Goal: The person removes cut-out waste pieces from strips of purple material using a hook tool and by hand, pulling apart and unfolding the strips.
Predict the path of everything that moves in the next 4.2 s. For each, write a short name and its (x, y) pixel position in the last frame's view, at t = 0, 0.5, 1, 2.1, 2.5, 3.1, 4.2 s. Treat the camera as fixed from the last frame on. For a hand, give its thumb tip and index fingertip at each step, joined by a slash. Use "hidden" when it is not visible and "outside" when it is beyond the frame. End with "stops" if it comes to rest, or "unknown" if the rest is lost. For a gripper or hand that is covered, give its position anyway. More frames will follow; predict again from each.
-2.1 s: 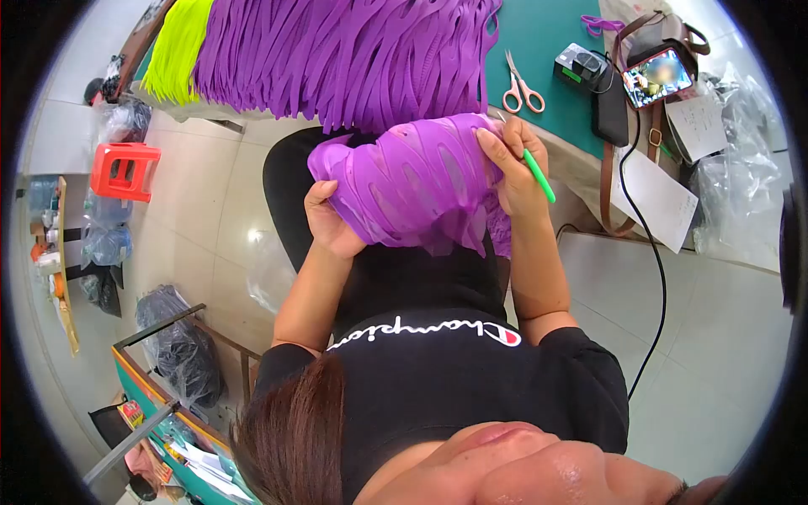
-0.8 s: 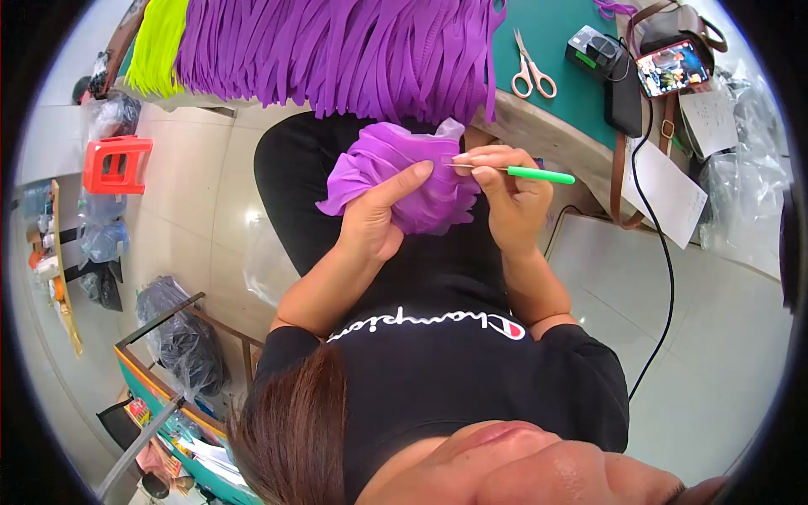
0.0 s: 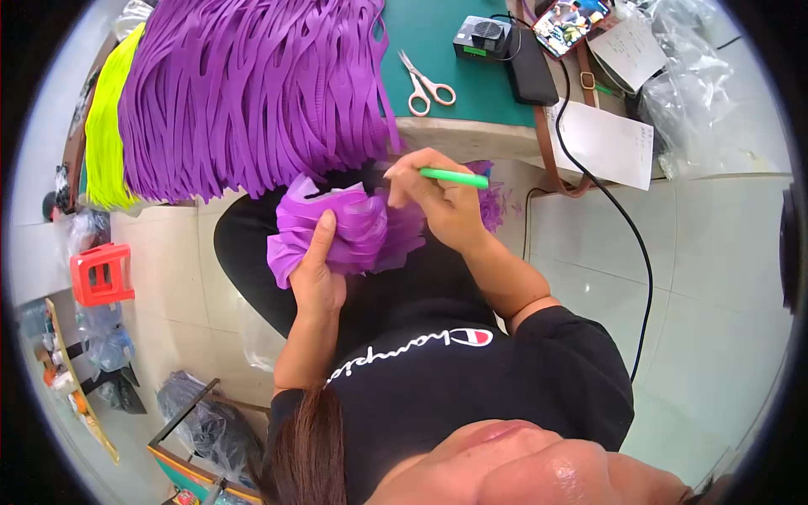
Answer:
purple slotted fabric piece: (347, 230) (319, 236) (325, 235) (323, 250) (307, 244) (306, 246) (308, 234)
green-handled hook tool: (439, 175) (413, 229) (464, 199) (467, 210) (419, 219) (430, 223) (420, 250)
left hand: (328, 216)/(324, 196) (323, 213)/(322, 197) (306, 212)/(315, 198) (281, 233)/(306, 207) (292, 235)/(313, 215) (223, 244)/(261, 203) (335, 231)/(334, 210)
right hand: (402, 176)/(395, 184) (370, 210)/(395, 213) (409, 163)/(437, 172) (440, 197)/(456, 204) (382, 205)/(401, 205) (378, 243)/(416, 226) (368, 238)/(411, 232)

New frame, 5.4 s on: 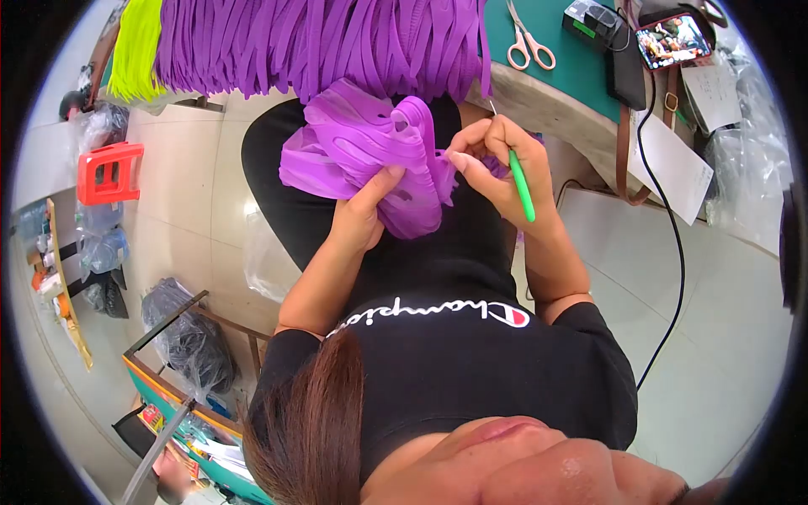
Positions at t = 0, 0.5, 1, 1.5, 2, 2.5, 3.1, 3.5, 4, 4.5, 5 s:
purple slotted fabric piece: (369, 158) (370, 151) (397, 164) (401, 179) (385, 174) (378, 172) (375, 166) (372, 164) (370, 163) (368, 167) (379, 169)
green-handled hook tool: (516, 170) (514, 171) (517, 186) (551, 162) (553, 174) (511, 164) (505, 178) (491, 160) (489, 171) (552, 173) (553, 190)
left hand: (395, 165)/(397, 136) (391, 165)/(384, 139) (392, 164)/(402, 139) (373, 211)/(408, 157) (402, 183)/(409, 150) (402, 179)/(410, 147) (403, 175)/(405, 139) (395, 173)/(400, 140) (400, 178)/(395, 140) (386, 175)/(388, 141) (390, 209)/(373, 141)
right hand: (463, 157)/(496, 160) (472, 148)/(484, 150) (469, 168)/(497, 174) (503, 167)/(527, 165) (521, 142)/(501, 132) (470, 171)/(466, 165) (454, 177)/(460, 172) (459, 153)/(462, 152) (436, 176)/(463, 170) (522, 139)/(543, 149) (509, 148)/(534, 162)

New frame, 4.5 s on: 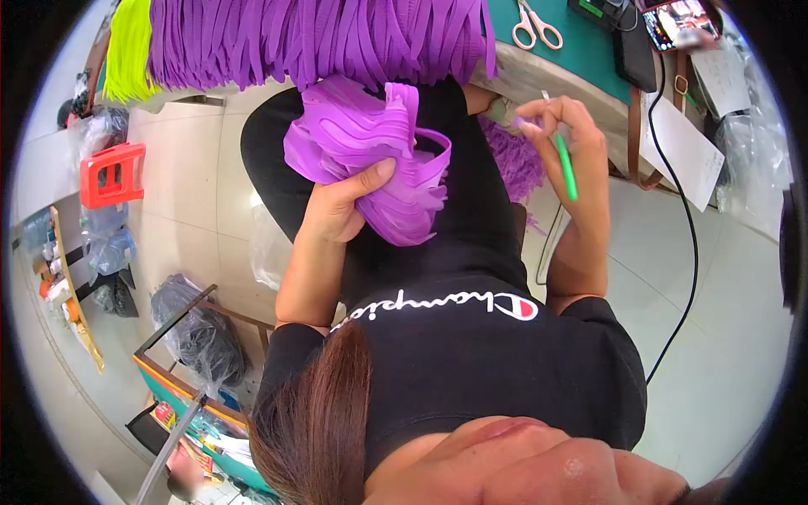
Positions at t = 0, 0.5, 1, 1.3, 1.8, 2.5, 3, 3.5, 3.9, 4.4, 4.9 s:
purple slotted fabric piece: (369, 154) (381, 155) (379, 160) (404, 172) (384, 147) (411, 147) (401, 135) (402, 139) (402, 137) (392, 143) (397, 132)
green-handled hook tool: (563, 157) (565, 175) (585, 152) (568, 141) (517, 177) (496, 147) (523, 142) (528, 118) (506, 150) (496, 154) (518, 150)
left hand: (389, 162)/(390, 126) (393, 197)/(374, 126) (279, 213)/(347, 132) (347, 192)/(393, 145) (403, 156)/(391, 120) (430, 159)/(434, 127) (426, 150)/(422, 121) (429, 151)/(425, 118) (423, 141)/(423, 116) (418, 144)/(414, 119) (412, 131)/(412, 112)
right hand: (531, 120)/(553, 131) (518, 130)/(544, 144) (546, 102)/(569, 123) (532, 102)/(548, 108) (470, 167)/(470, 151) (459, 125)/(456, 113) (474, 142)/(471, 135) (478, 123)/(477, 121) (457, 129)/(492, 139) (436, 138)/(481, 142) (460, 108)/(484, 122)

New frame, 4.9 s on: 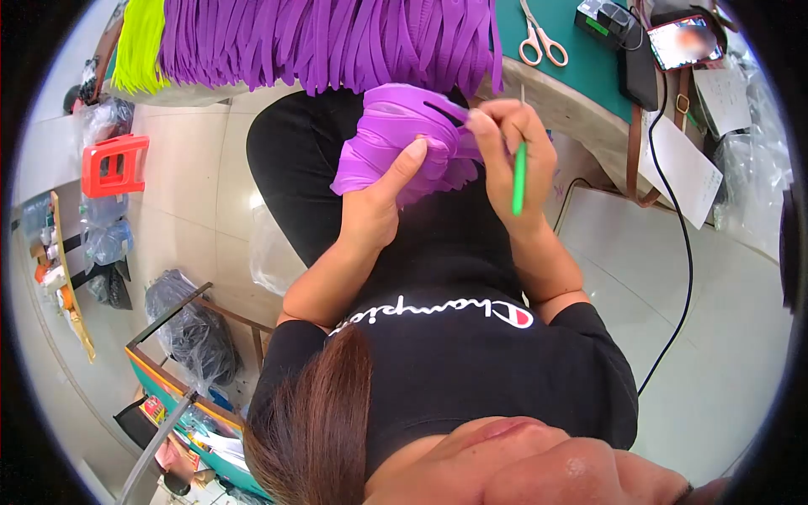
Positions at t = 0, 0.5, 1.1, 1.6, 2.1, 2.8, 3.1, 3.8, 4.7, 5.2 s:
purple slotted fabric piece: (404, 141) (414, 153) (368, 164) (403, 145) (427, 163) (427, 153) (406, 150) (416, 153) (410, 145) (357, 148)
green-handled hook tool: (520, 164) (555, 170) (568, 175) (577, 179) (526, 167) (532, 162) (526, 150) (538, 139) (518, 177) (584, 196)
left hand: (419, 142)/(419, 122) (380, 160)/(398, 139) (235, 192)/(265, 156) (416, 172)/(415, 120) (418, 172)/(422, 133) (427, 155)/(422, 125) (439, 158)/(429, 123) (444, 173)/(430, 129) (431, 151)/(437, 129) (281, 150)/(321, 124)
right hand: (467, 121)/(489, 135) (525, 133)/(538, 155) (605, 189)/(601, 192) (557, 152)/(542, 154) (465, 165)/(511, 156) (501, 149)/(488, 140) (491, 148)/(484, 144) (494, 111)/(494, 111) (457, 145)/(499, 163) (572, 163)/(580, 182)

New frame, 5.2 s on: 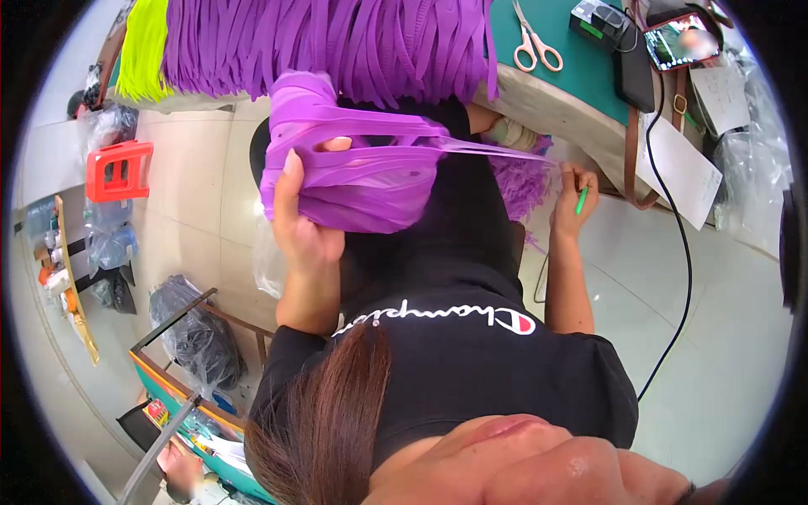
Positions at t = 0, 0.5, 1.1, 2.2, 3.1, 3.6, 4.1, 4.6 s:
purple slotted fabric piece: (353, 158) (323, 156) (394, 175) (400, 160) (406, 158) (381, 151) (349, 141) (361, 155)
green-handled hook tool: (582, 199) (571, 186) (503, 189) (516, 169) (485, 192) (571, 180) (567, 193) (533, 168)
left hand: (281, 161)/(318, 136) (256, 167)/(276, 130) (391, 169)/(401, 146) (424, 179)/(417, 145) (434, 174)/(426, 142) (364, 169)/(345, 120) (302, 158)/(294, 118) (330, 153)/(338, 134)
right hand: (570, 167)/(577, 186) (568, 174)/(572, 180) (468, 163)/(464, 148) (476, 167)/(470, 163) (456, 155)/(463, 143) (567, 144)/(556, 147) (563, 182)/(567, 179) (503, 155)/(508, 152)

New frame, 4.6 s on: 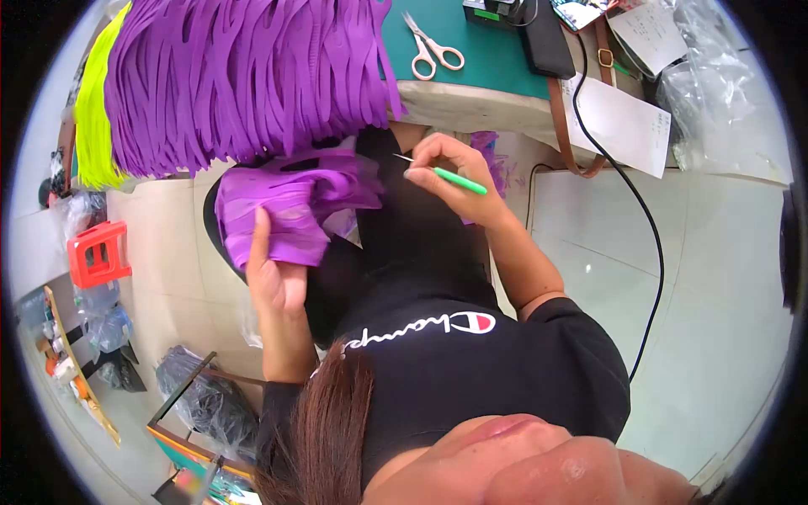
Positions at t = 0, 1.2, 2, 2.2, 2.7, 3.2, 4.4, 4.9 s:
purple slotted fabric piece: (288, 208) (293, 210) (297, 204) (296, 205) (296, 202) (290, 208) (297, 220) (336, 197)
green-handled hook tool: (448, 175) (391, 184) (396, 175) (393, 190) (410, 168) (375, 231) (466, 183) (503, 165)
left hand: (258, 215)/(265, 194) (322, 208)/(304, 183) (324, 207)/(302, 175) (324, 208)/(301, 173) (320, 204)/(293, 169) (335, 211)/(309, 176) (278, 280)/(231, 207) (309, 207)/(262, 174)
right hand: (415, 171)/(419, 168) (355, 191)/(354, 189) (359, 187)/(357, 182) (353, 181)/(356, 177) (369, 168)/(370, 176) (335, 197)/(351, 206) (439, 169)/(450, 176) (473, 135)/(477, 139)

